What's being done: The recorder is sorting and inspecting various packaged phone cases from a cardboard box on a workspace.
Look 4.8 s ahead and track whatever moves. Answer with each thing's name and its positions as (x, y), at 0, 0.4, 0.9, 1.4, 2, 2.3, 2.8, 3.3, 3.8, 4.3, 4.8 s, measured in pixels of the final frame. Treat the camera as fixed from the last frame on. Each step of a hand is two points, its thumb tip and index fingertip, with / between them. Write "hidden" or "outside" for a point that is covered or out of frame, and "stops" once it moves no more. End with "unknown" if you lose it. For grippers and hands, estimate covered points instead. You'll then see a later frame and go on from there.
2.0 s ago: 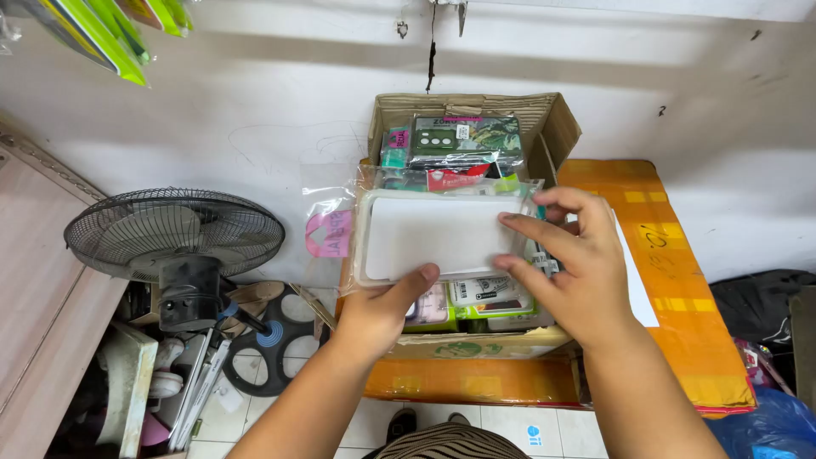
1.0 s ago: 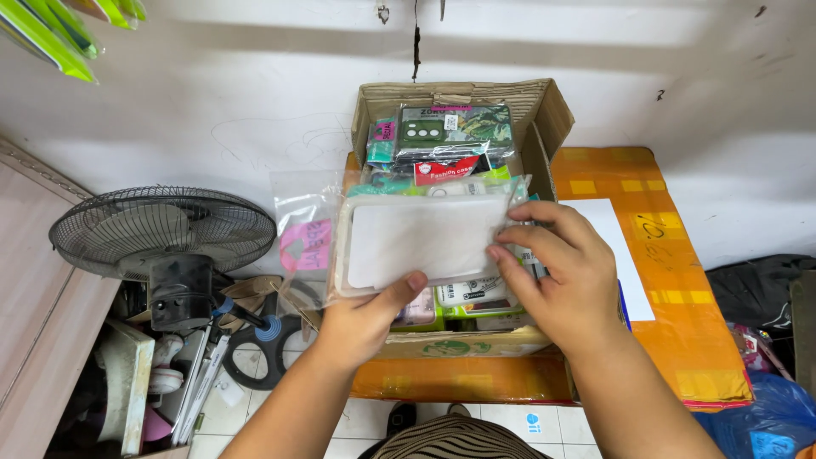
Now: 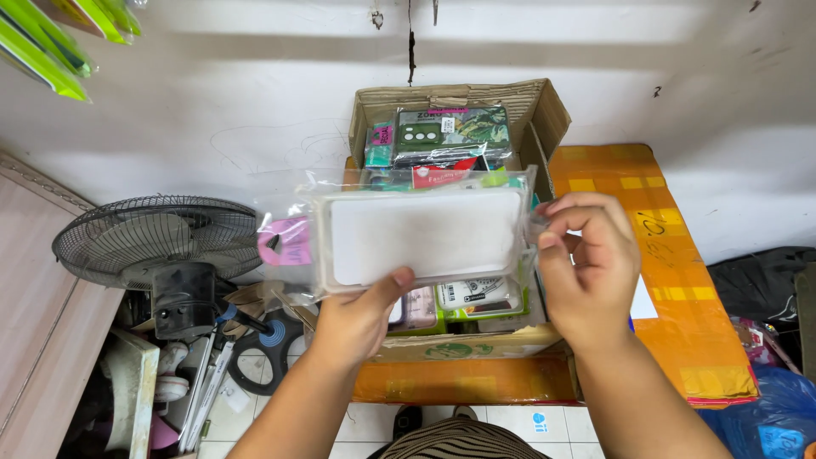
clear plastic sleeve with pink tab: (395, 236) (395, 226) (389, 241) (393, 249) (406, 238) (403, 238) (388, 233) (358, 228) (358, 214) (375, 215) (372, 220)
clear phone case with white backing (pink-tab pack): (421, 237) (402, 227) (411, 237) (420, 247) (430, 246) (425, 242) (479, 232) (535, 234) (576, 188) (393, 220) (389, 218)
white foam insert (pink-tab pack): (426, 238) (405, 228) (416, 237) (423, 247) (432, 246) (427, 243) (466, 234) (520, 234) (564, 186) (391, 219) (451, 162)
left hand: (411, 278)/(408, 246) (390, 266)/(383, 233) (398, 276)/(385, 233) (400, 291)/(392, 238) (396, 284)/(395, 238) (396, 281)/(397, 237) (383, 271)/(403, 237) (357, 246)/(377, 216) (354, 243)/(344, 191) (385, 251)/(378, 212) (384, 251)/(381, 212)
right hand: (542, 236)/(546, 232) (563, 215)/(568, 210) (537, 253)/(555, 242) (530, 250)/(527, 229) (540, 257)/(536, 251) (533, 262)/(525, 250) (574, 243)/(571, 241) (626, 251)/(621, 211) (683, 228)/(688, 186) (471, 232)/(504, 168) (505, 202)/(509, 184)

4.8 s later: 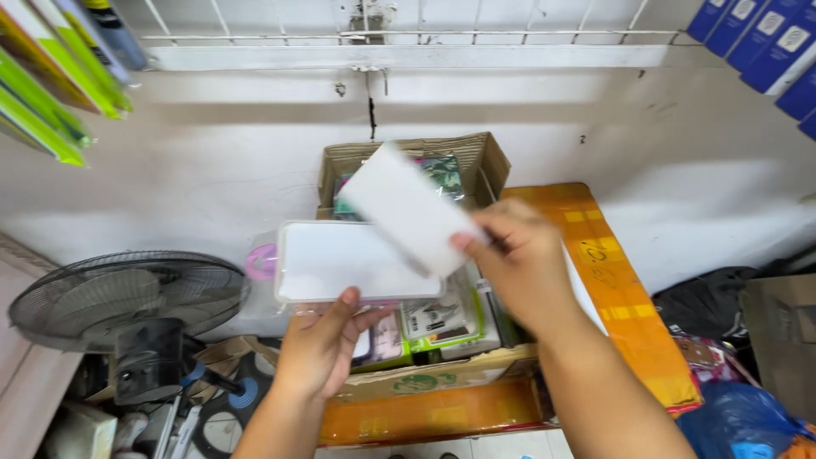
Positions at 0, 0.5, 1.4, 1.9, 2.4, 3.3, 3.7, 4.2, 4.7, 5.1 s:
clear plastic sleeve with pink tab: (342, 264) (341, 266) (399, 247) (542, 217) (524, 230) stops
clear phone case with white backing (pink-tab pack): (357, 261) (357, 264) (419, 248) (545, 223) (524, 232) (526, 239) stops
white foam insert (pink-tab pack): (411, 210) (488, 201) (478, 211) (472, 216) (472, 216) hidden hidden hidden hidden hidden
plastic sleeve with red Fashion case header: (427, 300) (427, 300) (427, 300) (427, 300) (427, 300) (429, 296) (424, 186) (341, 281) (361, 286) (369, 286)
clear phone case with black stamp print and white backing: (431, 312) (431, 312) (431, 312) (431, 312) (431, 312) (444, 287) (447, 178) (378, 274) (390, 283) (394, 285)
white foam insert (red-header pack): hidden hidden hidden hidden hidden hidden (447, 178) (377, 274) (390, 283) (394, 285)
left hand: (354, 292)/(350, 258) (345, 293)/(347, 264) (371, 305)/(371, 267) (365, 313)/(386, 278) (358, 313)/(383, 282) (342, 284)/(372, 274) (418, 323)/(424, 314) (390, 305)/(388, 275) (405, 314)/(404, 283) (407, 318)/(405, 282)
right hand: (456, 241)/(459, 226) (493, 216)/(497, 189) (449, 243)/(443, 228) (555, 227)/(557, 228) (536, 240)/(556, 229) (493, 329)/(432, 303) (517, 209)/(519, 180) (462, 290)/(459, 251) (456, 297)/(460, 284) (452, 306)/(450, 293)

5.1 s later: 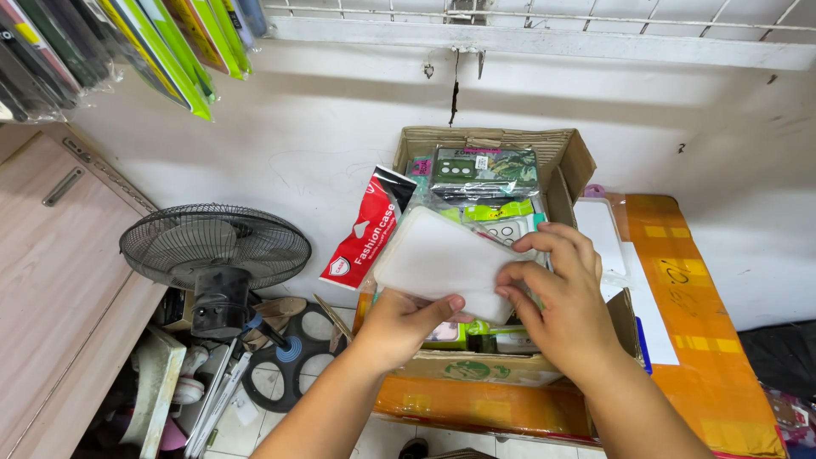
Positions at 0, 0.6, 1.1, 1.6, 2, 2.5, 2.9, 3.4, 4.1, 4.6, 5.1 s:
plastic sleeve with red Fashion case header: (431, 255) (430, 254) (428, 259) (404, 241) (404, 249) (404, 248) (416, 247) (382, 230) (400, 240) (401, 245) (395, 252)
clear phone case with black stamp print and white backing: (449, 264) (445, 263) (446, 273) (424, 245) (427, 249) (424, 252) (437, 252) (616, 219) (413, 245) (415, 251) (414, 258)
white foam insert (red-header pack): (449, 264) (446, 263) (448, 273) (426, 245) (425, 250) (424, 251) (437, 251) (617, 219) (417, 244) (419, 250) (418, 257)
left hand: (457, 297)/(459, 263) (456, 298)/(459, 269) (451, 299)/(460, 272) (426, 277)/(423, 243) (434, 278)/(432, 253) (426, 285)/(423, 249) (391, 267)/(424, 241) (351, 245)/(379, 210) (425, 283)/(422, 244) (433, 291)/(430, 241) (435, 295)/(429, 239)
right hand: (504, 293)/(504, 280) (505, 291)/(507, 279) (509, 310)/(512, 305) (614, 287)/(614, 275) (466, 325)/(453, 299) (526, 270)/(515, 260) (528, 281)/(522, 270) (710, 251)/(704, 251) (472, 267)/(500, 207) (464, 284)/(487, 226) (444, 272)/(490, 213)

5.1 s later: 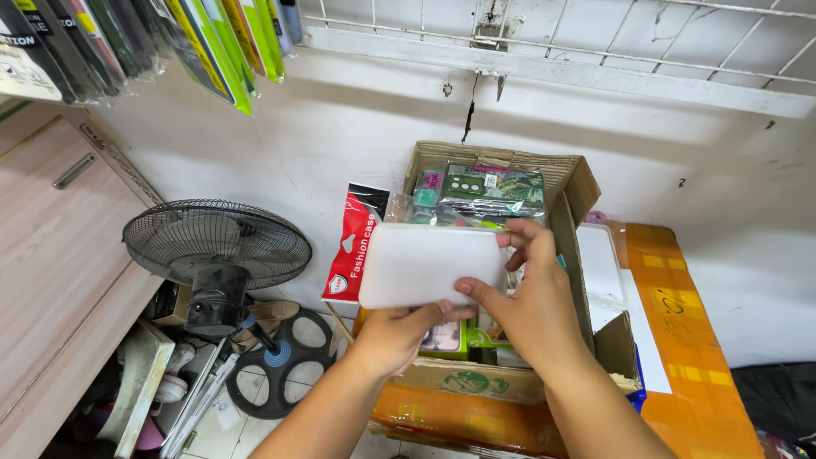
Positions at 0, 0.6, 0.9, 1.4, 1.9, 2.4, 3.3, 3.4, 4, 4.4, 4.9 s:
plastic sleeve with red Fashion case header: (414, 259) (407, 244) (402, 247) (398, 250) (397, 250) (410, 252) (662, 281) (652, 293) (638, 267) (641, 261) (641, 261)
clear phone case with black stamp print and white backing: (433, 266) (419, 244) (413, 248) (407, 251) (406, 251) (417, 256) (661, 282) (651, 295) (638, 270) (642, 263) (642, 263)
white foam insert (red-header pack): (433, 266) (466, 269) (634, 148) (576, 209) (560, 215) (560, 226) stops
phone case with brown art print and white backing: (513, 294) (513, 294) (513, 294) (513, 294) (513, 294) (513, 294) (513, 294) (513, 294) (513, 294) (513, 294) (514, 310)
left hand: (445, 306)/(443, 251) (422, 282)/(431, 252) (420, 284)/(423, 250) (414, 290)/(419, 252) (413, 290)/(419, 254) (416, 292)/(423, 258) (431, 298)/(436, 238) (428, 297)/(434, 239) (421, 289)/(427, 242) (418, 276)/(424, 243) (420, 284)/(425, 244)
right hand: (459, 283)/(506, 230) (524, 263)/(530, 239) (630, 219)/(651, 190) (586, 237)/(599, 207) (564, 250)/(569, 229) (555, 182)/(553, 192) (688, 298)/(693, 295) (676, 305)/(686, 304) (662, 274)/(684, 275) (552, 314)/(510, 263) (555, 347)/(512, 324)

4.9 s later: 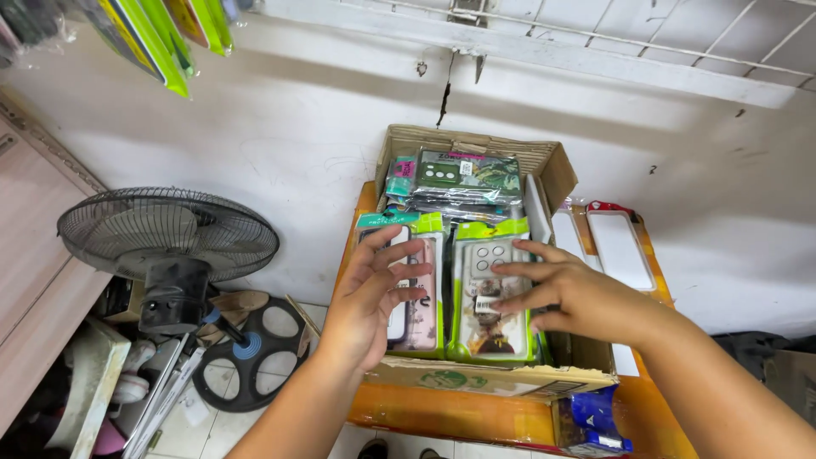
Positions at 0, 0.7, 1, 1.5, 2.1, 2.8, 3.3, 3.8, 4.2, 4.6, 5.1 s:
plastic sleeve with lime green CASE header: (492, 291) (453, 234) (368, 194) (365, 187) (341, 197) (349, 193) (330, 190) (371, 210) (363, 205) (362, 198) (390, 211)
phone case with brown art print and white backing: (493, 298) (453, 249) (375, 207) (380, 208) (357, 211) (369, 211) (535, 207) (385, 243) (380, 236) (391, 235) (405, 238)
white foam insert (green-header pack): hidden hidden (379, 207) (383, 207) (360, 210) (370, 213) (535, 206) (384, 242) (376, 236) (387, 234) (401, 238)
left hand: (395, 274)/(400, 230) (370, 244)/(422, 241) (394, 256)/(398, 224) (408, 266)/(403, 231) (370, 246)/(384, 220) (369, 254)/(396, 226) (374, 244)/(366, 198) (417, 284)/(422, 253) (417, 291)/(421, 256) (427, 312)/(429, 269) (435, 316)/(440, 289)
right hand: (533, 334)/(490, 311) (402, 300)/(393, 271) (436, 299)/(434, 249) (452, 273)/(454, 263) (444, 286)/(451, 277) (473, 271)/(472, 266) (623, 239)/(623, 233) (449, 275)/(467, 245) (429, 296)/(454, 242) (432, 297)/(460, 242) (435, 304)/(461, 264)

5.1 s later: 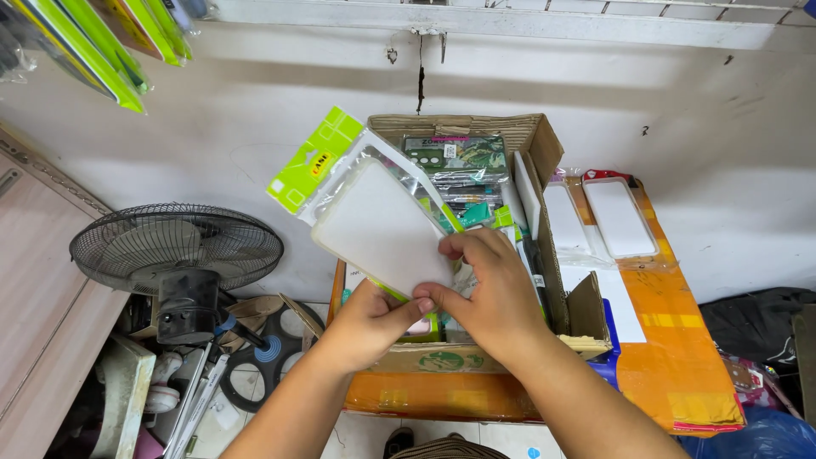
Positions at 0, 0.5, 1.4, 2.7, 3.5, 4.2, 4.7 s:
plastic sleeve with red Fashion case header: (620, 214) (620, 214) (620, 214) (620, 214) (620, 214) (620, 214) (600, 231)
clear phone case with black stamp print and white backing: (620, 217) (620, 217) (620, 217) (620, 217) (620, 217) (620, 217) (600, 234)
plastic sleeve with lime green CASE header: (367, 204) (369, 221) (350, 211) (382, 217) (691, 304) (679, 300) (679, 300)
phone case with brown art print and white backing: (383, 229) (364, 220) (338, 221) (402, 231) (655, 338) (657, 375) (616, 359)
white foam insert (green-header pack): (383, 229) (458, 183) (544, 182) (527, 181) stops
left hand: (428, 304)/(430, 276) (409, 280)/(407, 231) (395, 282)/(393, 250) (421, 300)/(423, 254) (408, 281)/(415, 227) (403, 278)/(416, 231) (389, 286)/(404, 240)
right hand: (423, 292)/(445, 249) (475, 258)/(517, 227) (540, 200)/(555, 169) (470, 243)/(465, 240) (696, 372)/(697, 366) (713, 370)/(731, 364) (594, 250)/(644, 224)

